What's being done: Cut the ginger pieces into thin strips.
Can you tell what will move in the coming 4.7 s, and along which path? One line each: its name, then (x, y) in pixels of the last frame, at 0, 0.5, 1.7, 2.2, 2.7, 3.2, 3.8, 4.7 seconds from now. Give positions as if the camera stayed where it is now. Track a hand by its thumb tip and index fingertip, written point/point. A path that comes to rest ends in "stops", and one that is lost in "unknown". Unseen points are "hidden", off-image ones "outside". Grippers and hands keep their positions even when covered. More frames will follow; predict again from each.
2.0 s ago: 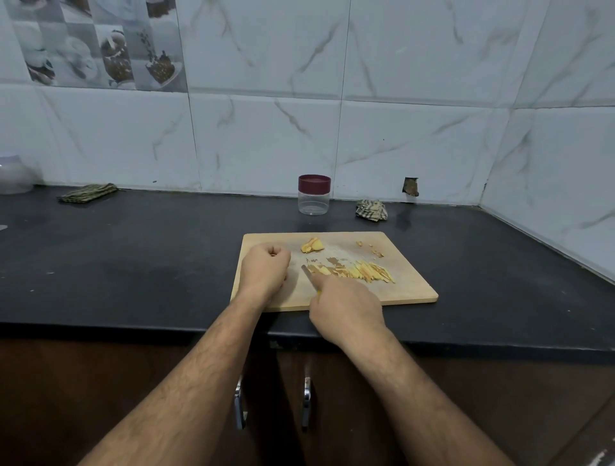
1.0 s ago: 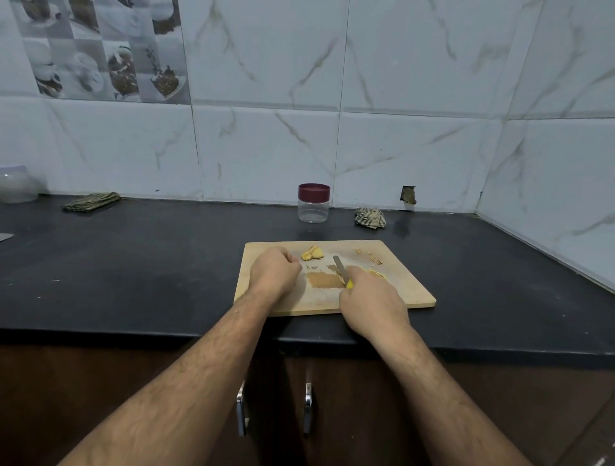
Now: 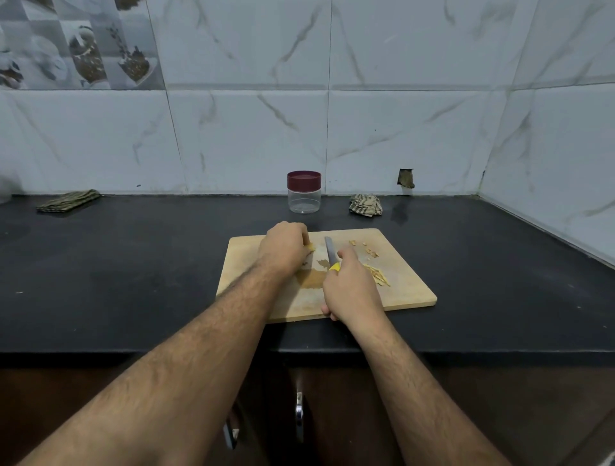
small knife with yellow handle: (332, 258) (333, 260) (325, 290) (317, 286) (323, 299) (324, 293) (314, 289) (318, 294)
peeled ginger slice: (309, 249) (305, 275) (307, 286) stops
left hand: (304, 243)/(307, 242) (307, 266)/(297, 272) (310, 287)/(306, 271) stops
right hand: (333, 274)/(330, 256) (337, 274)/(326, 252) (337, 306)/(323, 276) (332, 308)/(314, 283) (337, 327)/(319, 293) (334, 312)/(322, 280) (324, 312)/(310, 287) (328, 313)/(315, 281)

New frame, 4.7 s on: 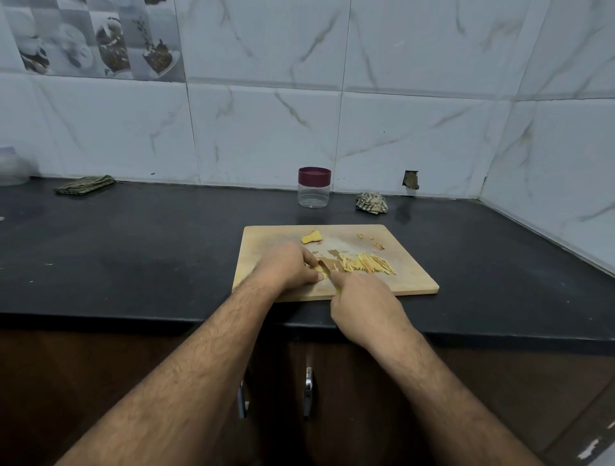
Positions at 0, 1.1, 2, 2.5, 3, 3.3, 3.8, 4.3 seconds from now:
left hand: (323, 274)/(319, 262) (323, 274)/(317, 259) (321, 275)/(316, 262) (322, 274)/(317, 263) (321, 276)/(316, 267) (322, 277)/(318, 269) (322, 276)/(317, 266) (309, 262)/(311, 261)
right hand: (340, 292)/(327, 265) (351, 296)/(335, 270) (340, 300)/(323, 272) (350, 297)/(333, 279) (339, 291)/(325, 266) (339, 294)/(323, 276) (344, 295)/(331, 277) (342, 288)/(329, 263)

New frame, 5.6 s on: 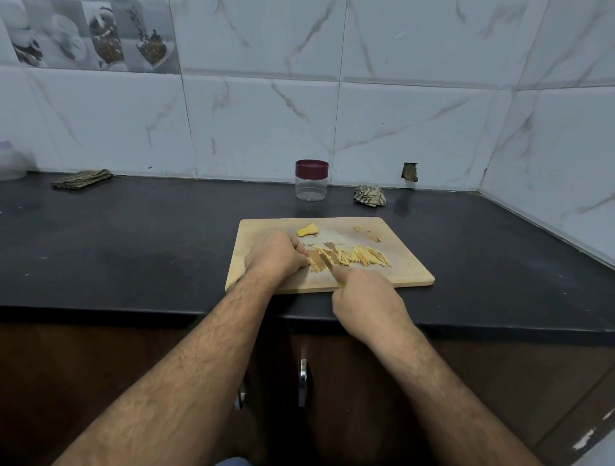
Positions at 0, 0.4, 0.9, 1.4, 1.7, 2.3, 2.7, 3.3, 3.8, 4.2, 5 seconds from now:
small knife with yellow handle: (332, 269) (320, 269) (320, 268) (329, 270) (328, 270) (320, 269) (319, 268) (328, 269) (329, 271) (334, 280) (325, 268)
right hand: (346, 286)/(331, 262) (331, 281)/(317, 258) (335, 287)/(316, 265) (342, 288)/(326, 267) (340, 282)/(325, 257) (331, 279)/(317, 255) (334, 288)/(315, 265) (343, 284)/(328, 258) (343, 285)/(326, 261) (352, 298)/(331, 272) (335, 278)/(321, 253)

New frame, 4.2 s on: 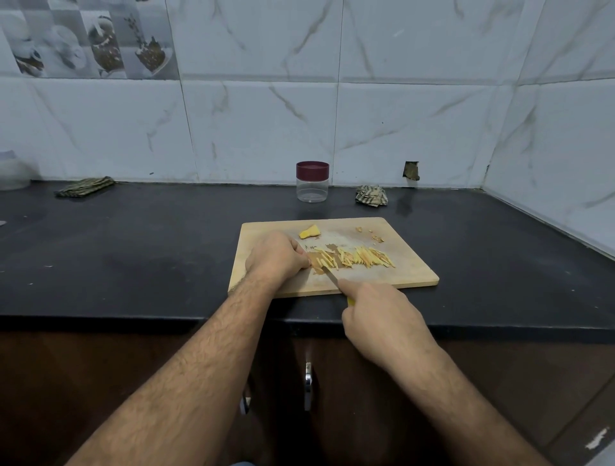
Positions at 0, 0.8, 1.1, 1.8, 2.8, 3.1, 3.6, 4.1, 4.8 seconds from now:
small knife with yellow handle: (336, 282) (327, 271) (322, 270) (338, 276) (328, 263) (333, 259) (322, 255) (340, 267) (345, 246)
pile of thin ginger strips: (359, 258) (359, 258) (359, 258) (359, 258) (356, 253) (362, 251) (371, 252) (359, 254) (372, 247)
left hand: (307, 258)/(305, 263) (304, 256)/(301, 261) (305, 257)/(301, 260) (306, 257)/(303, 265) (286, 242)/(285, 260) (288, 243)/(288, 260) (290, 243)/(289, 260) (291, 243)/(290, 258) (292, 242)/(292, 248)
right hand: (355, 300)/(334, 274) (338, 281)/(323, 255) (337, 281)/(319, 257) (347, 291)/(330, 269) (340, 275)/(322, 240) (348, 272)/(328, 243) (334, 264)/(322, 247) (353, 275)/(337, 251) (356, 264)/(345, 261)

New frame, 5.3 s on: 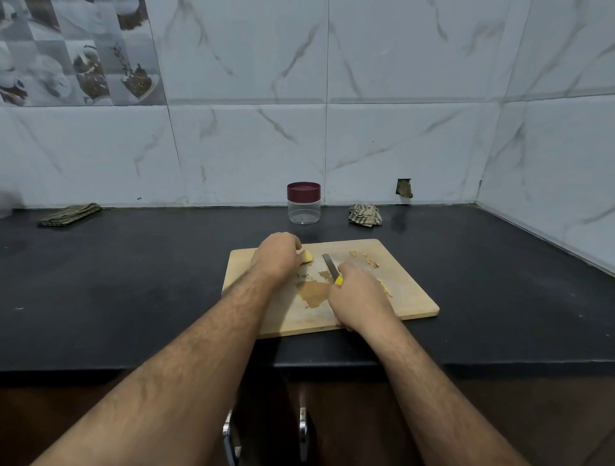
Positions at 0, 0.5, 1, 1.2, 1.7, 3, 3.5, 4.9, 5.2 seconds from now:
small knife with yellow handle: (333, 271) (333, 270) (334, 270) (335, 274) (336, 298) (326, 295) (321, 293) (321, 295) (334, 313)
peeled ginger slice: (306, 257) (307, 256) (305, 257) (303, 264) (311, 289) stops
left hand: (301, 251)/(299, 245) (299, 252)/(301, 253) (296, 252)/(300, 253) (293, 266)/(300, 268) (298, 285)/(302, 271) (320, 295)/(313, 281) (318, 295)/(312, 280) (317, 289)/(309, 279) (316, 289)/(309, 279)
right hand: (340, 284)/(335, 279) (341, 281)/(336, 271) (339, 284)/(334, 270) (343, 290)/(332, 279) (350, 317)/(331, 290) (334, 306)/(319, 281) (335, 304)/(320, 293) (336, 309)/(320, 295) (350, 332)/(333, 311)

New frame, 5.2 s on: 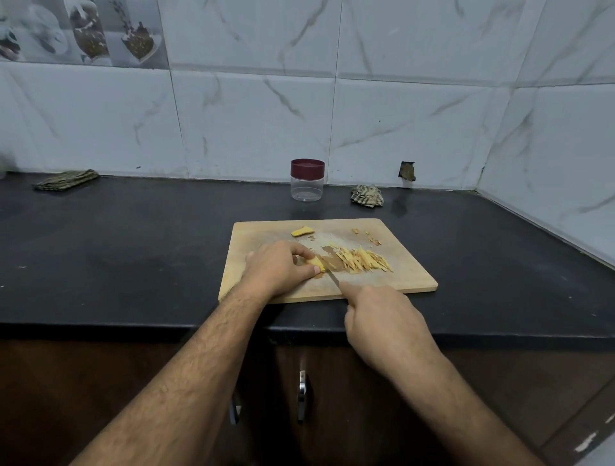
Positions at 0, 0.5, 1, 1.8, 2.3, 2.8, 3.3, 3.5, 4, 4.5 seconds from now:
small knife with yellow handle: (337, 283) (329, 269) (326, 267) (338, 272) (326, 266) (335, 283) (340, 274) (331, 270) (324, 264) (321, 264)
left hand: (319, 262)/(312, 253) (319, 263)/(310, 255) (318, 263)/(310, 254) (308, 255)/(306, 259) stops
right hand: (353, 301)/(336, 282) (343, 280)/(327, 259) (341, 285)/(323, 265) (352, 281)/(335, 261) (340, 277)/(323, 255) (350, 295)/(331, 277) (354, 285)/(336, 265) (345, 278)/(329, 257) (336, 275)/(323, 254) (333, 280)/(319, 261)

